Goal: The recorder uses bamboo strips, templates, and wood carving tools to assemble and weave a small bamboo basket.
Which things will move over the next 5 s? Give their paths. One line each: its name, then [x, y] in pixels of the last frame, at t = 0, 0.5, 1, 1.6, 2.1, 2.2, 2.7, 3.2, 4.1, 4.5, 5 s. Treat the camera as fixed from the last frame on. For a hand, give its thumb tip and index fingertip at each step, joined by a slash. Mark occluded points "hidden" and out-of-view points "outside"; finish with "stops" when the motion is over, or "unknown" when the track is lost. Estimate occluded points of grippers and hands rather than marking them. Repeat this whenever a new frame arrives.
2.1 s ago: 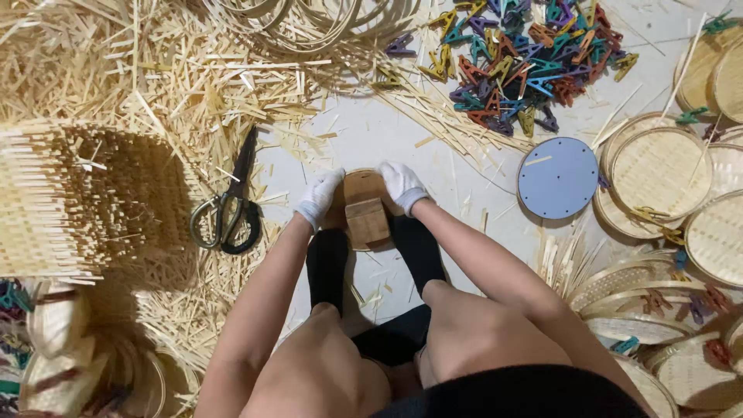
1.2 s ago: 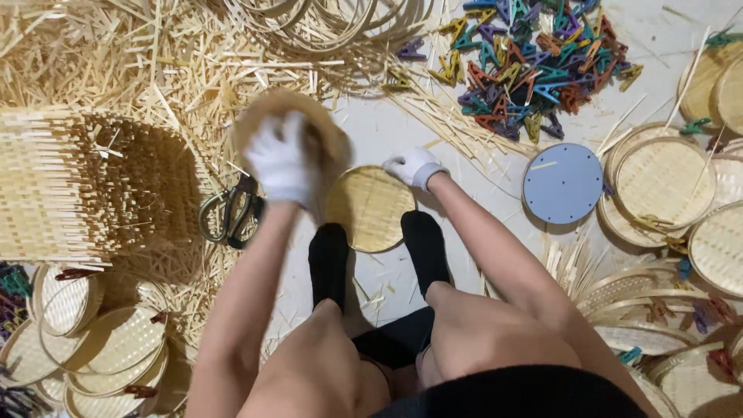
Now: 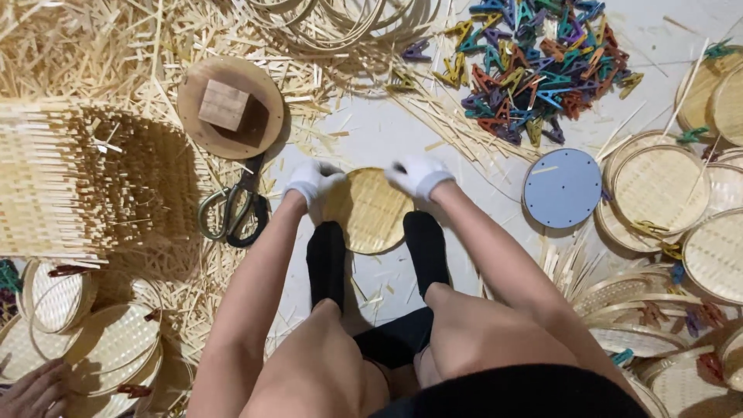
round woven bamboo tray: [367, 210] [370, 189] [366, 205] [366, 209] [368, 203] [368, 200] [380, 191] [382, 193] [373, 212] stops
long thin bamboo strip: hidden hidden hidden hidden hidden hidden hidden [542, 261] [481, 126] [480, 130] [478, 149]
left hand: [342, 178]/[338, 176] [334, 167]/[334, 162] [340, 175]/[337, 173] [341, 176]/[337, 174] [337, 183]/[331, 178] [335, 195]/[325, 186] [346, 182]/[336, 171] [349, 181]/[340, 172] [338, 191]/[334, 186] [337, 195]/[334, 188] [351, 185]/[344, 180]
right hand: [386, 179]/[394, 176] [401, 165]/[404, 166] [366, 161]/[366, 159] [368, 160]/[372, 157] [381, 168]/[385, 154] [423, 176]/[423, 160] [524, 279]/[529, 280] [535, 221]/[538, 208] [372, 175]/[368, 169] [371, 176]/[367, 171] [377, 176]/[383, 171]

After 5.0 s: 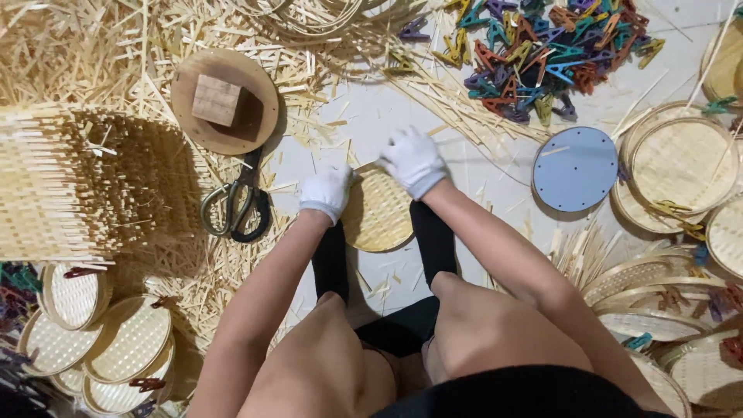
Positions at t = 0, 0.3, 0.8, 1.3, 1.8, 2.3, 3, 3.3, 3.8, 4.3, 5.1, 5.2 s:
round woven bamboo tray: [376, 208] [375, 206] [375, 207] [376, 204] [379, 203] [377, 206] [393, 187] [396, 183] [380, 195] stops
long thin bamboo strip: [482, 134] [477, 144] [491, 176] [472, 211] [471, 209] [478, 201] [420, 98] [461, 131] [446, 155] [442, 171] [381, 153] [380, 151]
teal plastic clip: hidden hidden hidden hidden [440, 134] [381, 166] [348, 189] [352, 207] [355, 234] [356, 236] [410, 238] [410, 236]
left hand: [352, 177]/[344, 173] [349, 177]/[345, 172] [354, 169]/[355, 158] [354, 167]/[355, 163] [355, 167]/[356, 161] [356, 168]/[357, 162] [350, 175]/[345, 176] [356, 177]/[350, 179] [344, 200]/[334, 204] [355, 166]/[356, 155] [344, 191]/[343, 163] [349, 182]/[348, 159]
right hand: [377, 167]/[383, 162] [384, 173]/[389, 165] [390, 167]/[385, 159] [489, 77]/[492, 55] [447, 112]/[444, 110] [376, 172]/[379, 159] [361, 156]/[364, 152] [403, 134]/[408, 130] [389, 158]/[386, 148] [395, 159]/[393, 152] [399, 161]/[398, 151] [401, 157]/[401, 150]

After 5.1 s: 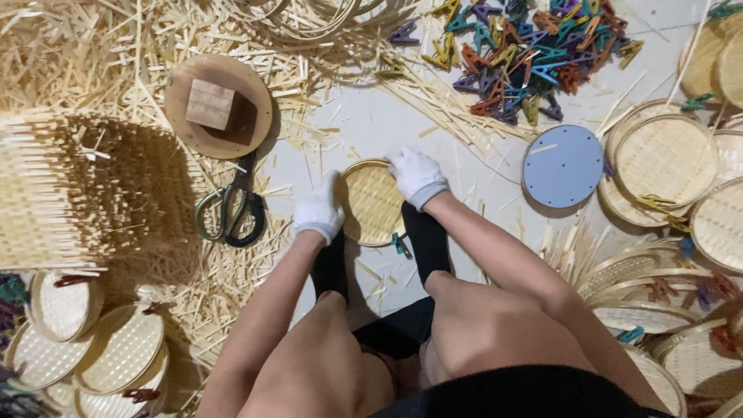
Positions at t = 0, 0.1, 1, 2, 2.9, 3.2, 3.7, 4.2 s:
teal plastic clip: [401, 245] [401, 243] hidden hidden hidden [398, 173] [367, 179] [366, 180]
left hand: [336, 200]/[334, 172] [340, 190]/[340, 168] [335, 209]/[338, 171] [343, 192]/[341, 180] [347, 188]/[342, 190] [343, 189]/[341, 190] [345, 188]/[341, 188] [357, 182]/[357, 179]
right hand: [389, 170]/[388, 160] [391, 166]/[391, 159] [384, 173]/[384, 164] [377, 175]/[381, 169] [371, 183]/[374, 173] [383, 191]/[393, 162] [369, 184]/[366, 166] [373, 177]/[370, 173]

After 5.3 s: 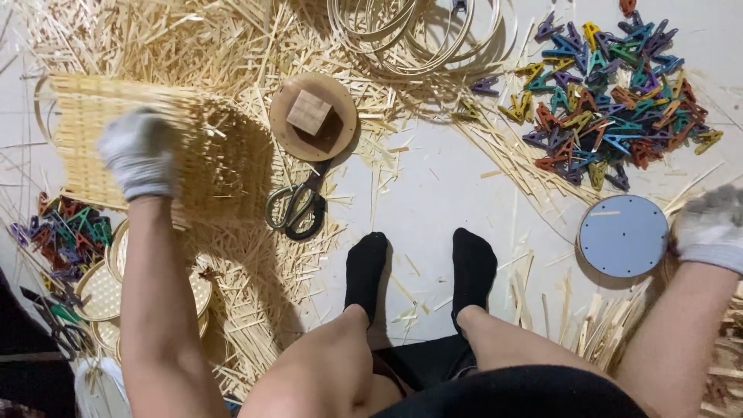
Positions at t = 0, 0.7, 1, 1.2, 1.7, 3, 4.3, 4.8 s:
round wooden mold with block handle: [313, 116] [313, 116] [306, 112] [312, 115] [408, 215] hidden hidden hidden
square woven bamboo mat: [122, 139] [392, 172] [413, 219] [409, 217] [407, 216] [410, 202] [420, 193] [423, 205]
left hand: [165, 129]/[161, 126] [324, 142]/[310, 112] [326, 136]/[289, 87] [330, 123]/[284, 90] [414, 233]/[410, 188] [326, 164]/[327, 146] [430, 253]/[429, 210] [428, 250]/[428, 210]

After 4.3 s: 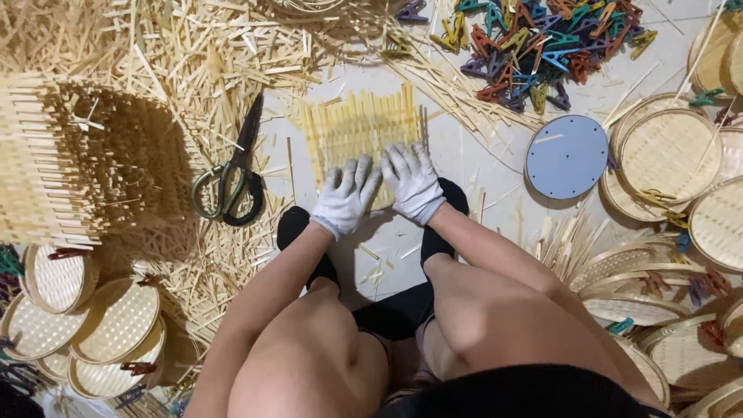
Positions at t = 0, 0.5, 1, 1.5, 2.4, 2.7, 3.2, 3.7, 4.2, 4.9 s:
square woven bamboo mat: [363, 149] [368, 160] [363, 183] [363, 180] [361, 168] [358, 155] [356, 156] [358, 157] [348, 170] [348, 170]
bamboo hoop: hidden hidden hidden hidden hidden hidden outside [444, 42] [352, 154] [350, 153]
left hand: [385, 210]/[376, 165] [382, 208]/[376, 165] [378, 231]/[373, 187] [345, 195]/[318, 183] [332, 184]/[341, 157] [340, 177]/[353, 154] [338, 173]/[352, 150] [332, 155]/[343, 138] [296, 160]/[285, 124] [307, 163]/[296, 142]
right hand: [388, 191]/[385, 156] [347, 137]/[340, 107] [359, 173]/[365, 133] [394, 181]/[412, 167] [390, 169]/[394, 148] [388, 152]/[396, 128] outside [465, 95]/[457, 93] [411, 140]/[407, 126] [394, 138]/[394, 122]

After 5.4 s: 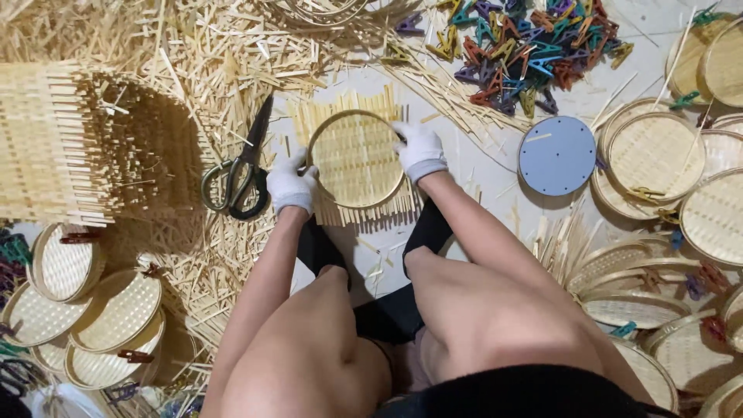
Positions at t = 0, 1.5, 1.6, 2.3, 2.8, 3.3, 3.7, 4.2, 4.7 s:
square woven bamboo mat: [354, 159] [354, 159] [354, 159] [363, 196] [359, 192] [359, 184] [357, 180] [364, 197] [375, 220]
bamboo hoop: [356, 159] [361, 188] [359, 190] [361, 192] [360, 189] [360, 184] [359, 180] [367, 190] [387, 208]
left hand: [315, 168]/[304, 148] [322, 197]/[314, 175] [322, 199]/[314, 176] [331, 167]/[326, 154] [337, 154]/[342, 144] [339, 152]/[342, 140] [337, 150]/[340, 133] [328, 176]/[328, 160] [358, 201]/[347, 186]
right hand: [395, 143]/[392, 122] [403, 175]/[400, 159] [403, 175]/[399, 159] [378, 154]/[376, 140] [372, 147]/[368, 139] [359, 133]/[367, 139] [356, 128]/[363, 138] [336, 151]/[341, 150] [338, 176]/[339, 153]

